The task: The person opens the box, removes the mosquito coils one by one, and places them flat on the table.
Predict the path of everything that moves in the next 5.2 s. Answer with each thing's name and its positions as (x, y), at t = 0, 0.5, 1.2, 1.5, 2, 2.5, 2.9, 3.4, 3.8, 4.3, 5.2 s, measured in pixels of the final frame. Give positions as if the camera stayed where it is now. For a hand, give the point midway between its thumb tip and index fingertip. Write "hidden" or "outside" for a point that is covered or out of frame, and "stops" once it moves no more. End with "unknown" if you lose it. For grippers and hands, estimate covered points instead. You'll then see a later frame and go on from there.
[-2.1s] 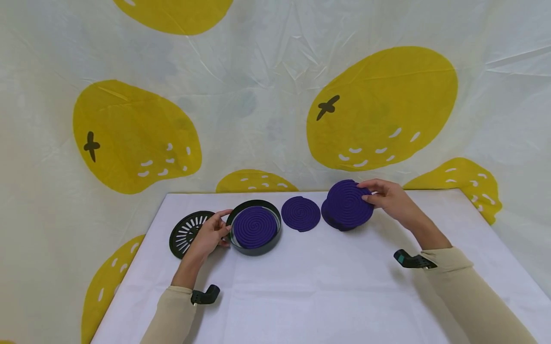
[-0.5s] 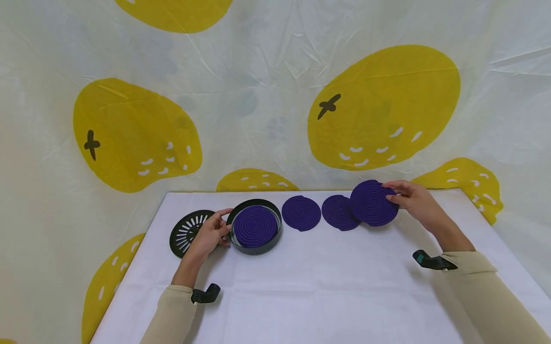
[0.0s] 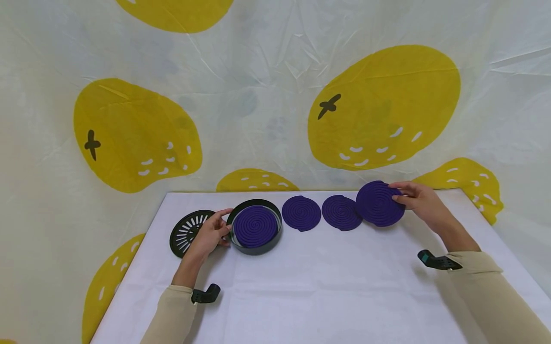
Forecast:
purple mosquito coil: (381, 204) (385, 206) (388, 208) (388, 209) (389, 210) (388, 210) stops
right hand: (399, 193) (403, 195) (407, 198) (406, 199) (408, 201) (408, 202) (408, 203) (407, 200) (401, 198) (389, 197) (359, 196)

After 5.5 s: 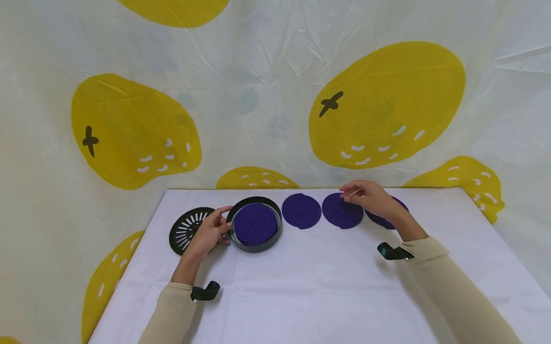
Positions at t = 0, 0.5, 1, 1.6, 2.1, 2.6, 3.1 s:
right hand: (349, 196) (333, 198) (319, 200) (298, 205) (283, 208) (273, 210) (266, 212)

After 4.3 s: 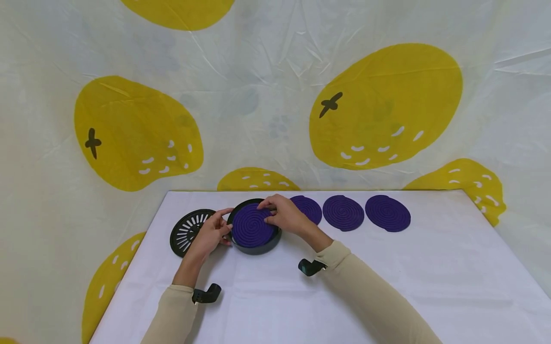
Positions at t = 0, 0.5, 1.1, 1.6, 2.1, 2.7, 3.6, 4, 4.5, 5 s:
purple mosquito coil: (254, 225) (254, 223) (254, 223) (253, 223) (258, 219) (266, 217) (283, 217) (291, 219) (300, 222) (305, 225)
right hand: (267, 217) (268, 220) (267, 223) (266, 221) (271, 216) (278, 211) (298, 211) (306, 212) (314, 216) (319, 219)

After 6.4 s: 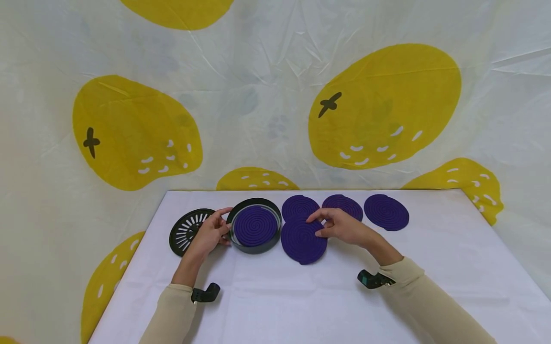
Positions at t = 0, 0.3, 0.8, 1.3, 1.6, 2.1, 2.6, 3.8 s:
purple mosquito coil: (304, 239) (304, 241) (304, 244) (303, 248) (302, 250) stops

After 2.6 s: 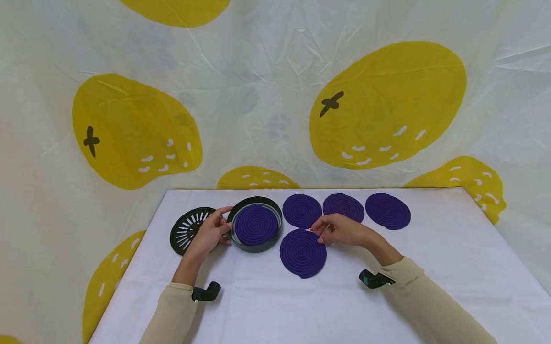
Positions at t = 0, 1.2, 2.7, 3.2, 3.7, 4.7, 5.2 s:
right hand: (322, 237) (316, 223) (291, 217) (283, 213) (276, 214) (267, 214) (265, 211)

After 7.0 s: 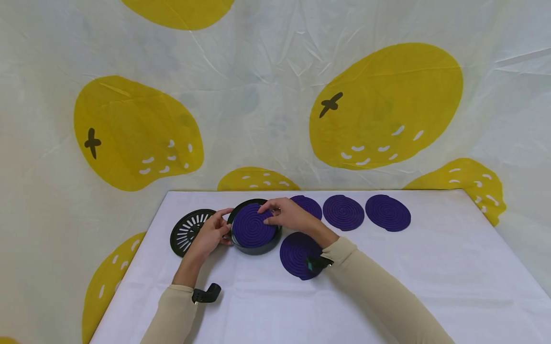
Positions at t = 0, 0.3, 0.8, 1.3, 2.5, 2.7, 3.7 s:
purple mosquito coil: (255, 224) (254, 223) (254, 223) (254, 223) (263, 218) (269, 217) (293, 222)
right hand: (266, 218) (265, 218) (266, 218) (268, 219) (279, 210) (285, 210) (309, 213)

